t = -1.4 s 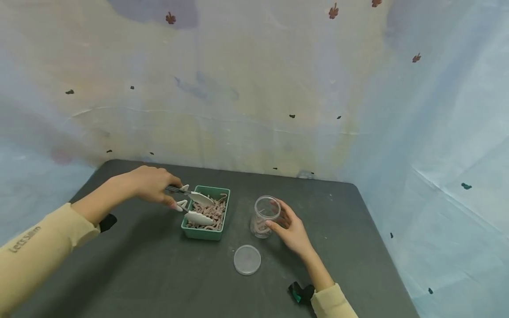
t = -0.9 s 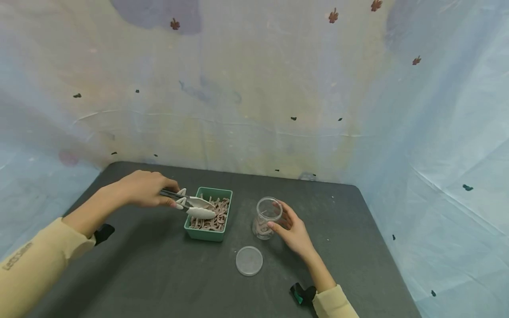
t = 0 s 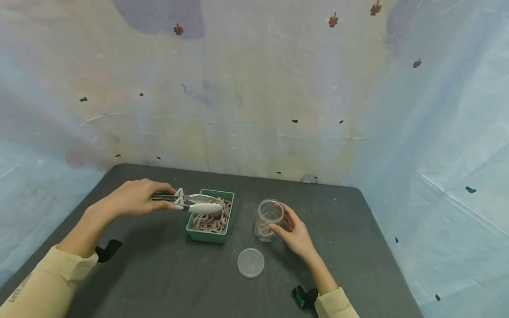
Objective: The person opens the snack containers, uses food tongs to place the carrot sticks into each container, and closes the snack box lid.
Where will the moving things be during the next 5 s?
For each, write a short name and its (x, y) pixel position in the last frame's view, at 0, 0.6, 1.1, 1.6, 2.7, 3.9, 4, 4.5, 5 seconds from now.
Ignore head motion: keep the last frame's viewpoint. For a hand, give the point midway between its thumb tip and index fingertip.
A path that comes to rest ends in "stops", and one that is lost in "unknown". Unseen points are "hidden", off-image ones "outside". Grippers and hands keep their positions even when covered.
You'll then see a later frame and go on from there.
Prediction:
white-tipped metal food tongs: (187, 201) (185, 196) (193, 193) (210, 189) (241, 196) (246, 201) (246, 201) (246, 201) (231, 195)
bunch of pinkish snack sticks: (214, 202) (216, 195) (228, 193) (244, 189) (274, 199) (272, 207) (272, 207) hidden hidden
left hand: (173, 203) (171, 197) (179, 193) (195, 189) (227, 195) (234, 200) (234, 200) (233, 199) (217, 194)

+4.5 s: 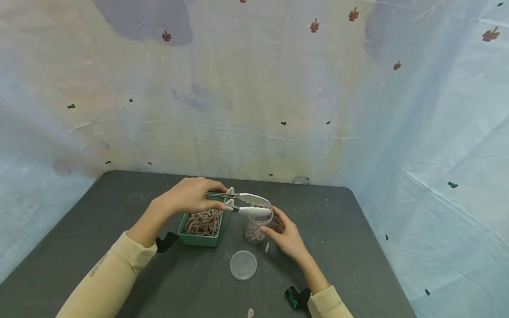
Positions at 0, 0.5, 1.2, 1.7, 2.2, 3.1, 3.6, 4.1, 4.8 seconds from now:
white-tipped metal food tongs: (236, 202) (221, 196) (181, 202) (182, 214) (188, 211) (187, 213) stops
left hand: (224, 201) (207, 196) (169, 204) (172, 212) (177, 207) (177, 212) (176, 213) (175, 215) (172, 216)

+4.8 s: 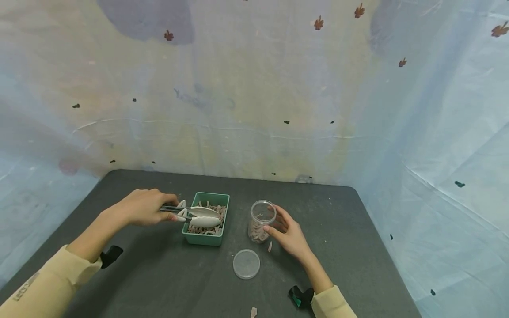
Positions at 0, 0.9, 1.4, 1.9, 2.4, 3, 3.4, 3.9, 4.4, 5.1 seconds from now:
white-tipped metal food tongs: (187, 214) (185, 214) (182, 212) (182, 208) (185, 196) (209, 190) (229, 191) (236, 200) (238, 204) (222, 202)
bunch of pinkish snack sticks: hidden hidden hidden (211, 209) (219, 197) (243, 192) (264, 195) (265, 204) hidden hidden
left hand: (175, 215) (171, 216) (169, 215) (168, 211) (170, 198) (193, 190) (213, 191) (222, 201) (225, 205) (207, 203)

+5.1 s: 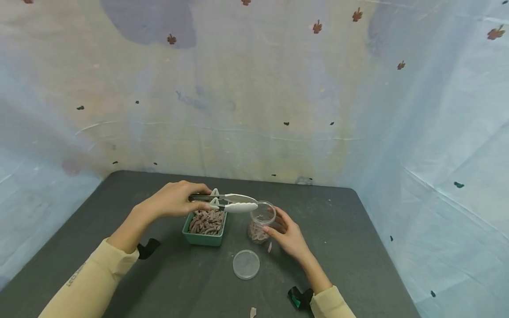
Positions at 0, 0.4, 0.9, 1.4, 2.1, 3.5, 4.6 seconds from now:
white-tipped metal food tongs: (222, 202) (202, 203) (186, 214) (194, 212) (192, 214) (183, 215) (178, 206)
bunch of pinkish snack sticks: hidden hidden hidden hidden hidden (213, 219) (215, 208)
left hand: (207, 203) (188, 204) (175, 213) (184, 207) (182, 213) (169, 215) (163, 207)

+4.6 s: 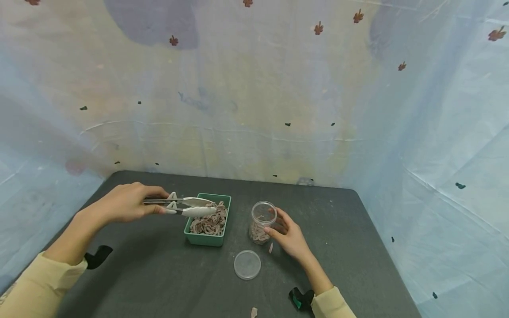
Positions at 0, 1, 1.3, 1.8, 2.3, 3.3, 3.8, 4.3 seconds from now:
white-tipped metal food tongs: (180, 206) (204, 200) (217, 202) (234, 202) (240, 201) (217, 197) (194, 202) (184, 210)
bunch of pinkish snack sticks: (216, 208) (241, 201) (253, 205) (266, 209) hidden hidden hidden hidden
left hand: (165, 207) (189, 201) (201, 203) (221, 202) (227, 200) (204, 197) (181, 203) (174, 208)

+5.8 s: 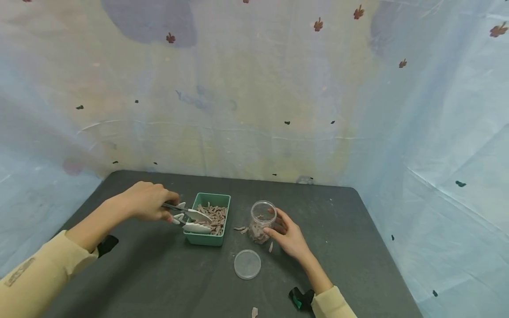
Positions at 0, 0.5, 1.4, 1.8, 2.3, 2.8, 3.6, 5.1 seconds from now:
white-tipped metal food tongs: (184, 216) (181, 216) (178, 215) (179, 211) (182, 207) (191, 203) (213, 204) (239, 202)
bunch of pinkish snack sticks: hidden hidden (210, 218) (216, 210) (220, 206) (230, 201) (253, 207) (269, 216)
left hand: (172, 217) (170, 218) (165, 217) (165, 213) (168, 209) (176, 205) (199, 205) (226, 202)

